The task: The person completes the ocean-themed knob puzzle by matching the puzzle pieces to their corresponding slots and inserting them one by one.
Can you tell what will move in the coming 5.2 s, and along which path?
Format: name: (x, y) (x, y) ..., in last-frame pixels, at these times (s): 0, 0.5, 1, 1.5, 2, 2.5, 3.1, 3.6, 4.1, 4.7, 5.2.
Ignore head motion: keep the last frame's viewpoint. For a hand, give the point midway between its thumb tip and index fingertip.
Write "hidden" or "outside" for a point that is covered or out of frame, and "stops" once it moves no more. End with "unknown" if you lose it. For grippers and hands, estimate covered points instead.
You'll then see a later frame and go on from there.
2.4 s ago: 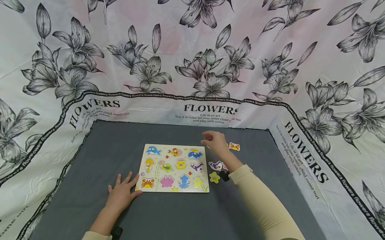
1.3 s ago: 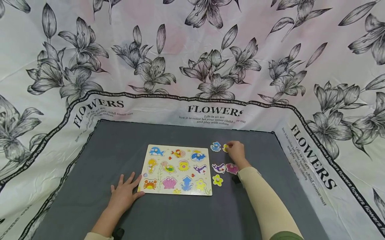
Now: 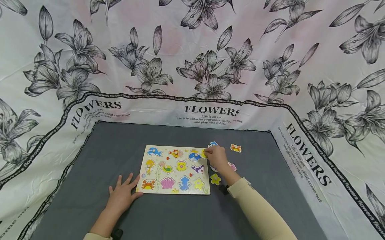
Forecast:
round yellow fish puzzle piece: (205, 153) (181, 166) stops
purple whale puzzle piece: (213, 168) (213, 168) (213, 168) (215, 167) (213, 165) (197, 168) stops
right hand: (206, 151) (185, 162) (183, 163) (217, 164) (215, 166) (200, 170) (208, 160) (225, 147) (234, 143) (242, 145) (242, 149)

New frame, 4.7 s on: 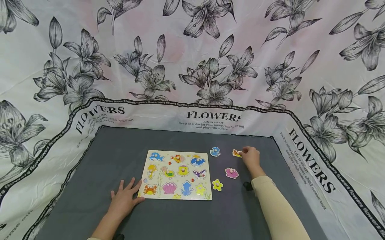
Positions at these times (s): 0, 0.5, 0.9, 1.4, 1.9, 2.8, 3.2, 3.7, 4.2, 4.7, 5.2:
orange crab puzzle piece: (238, 153) (237, 154) (237, 154) (236, 153) (233, 151) (203, 159) (184, 166) (159, 180) (148, 189) stops
right hand: (244, 150) (244, 154) (241, 153) (240, 151) (236, 150) (206, 158) (186, 165) (161, 179) (151, 187) (151, 188) (153, 185)

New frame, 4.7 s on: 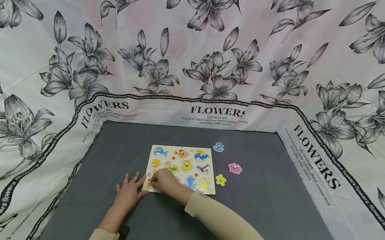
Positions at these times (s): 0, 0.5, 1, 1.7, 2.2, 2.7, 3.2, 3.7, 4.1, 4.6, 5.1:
pink octopus puzzle piece: (235, 168) (235, 168) (235, 168) (224, 166) (172, 182) stops
blue squid puzzle piece: (218, 147) (218, 147) (218, 147) (218, 147) (218, 147) (218, 147) (217, 147) (217, 147) (217, 146) (216, 147) (211, 151)
right hand: (155, 182) (157, 179) (205, 161) (224, 164) (174, 180) (181, 166) (221, 143) (221, 145) (221, 143) (219, 144) (214, 148)

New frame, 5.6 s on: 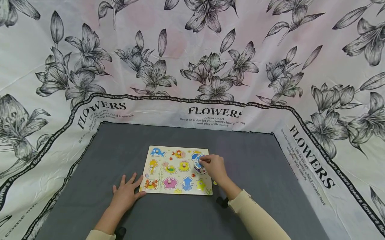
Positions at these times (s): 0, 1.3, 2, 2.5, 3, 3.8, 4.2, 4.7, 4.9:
blue squid puzzle piece: (199, 163) (186, 183) stops
yellow starfish puzzle piece: (218, 180) (218, 180) (217, 180) (217, 180) (217, 179) (214, 176) (210, 177) (203, 183) (201, 183)
right hand: (202, 160) (190, 181) (211, 175) (219, 176) (220, 178) (216, 175) (211, 176) (205, 179) (203, 181)

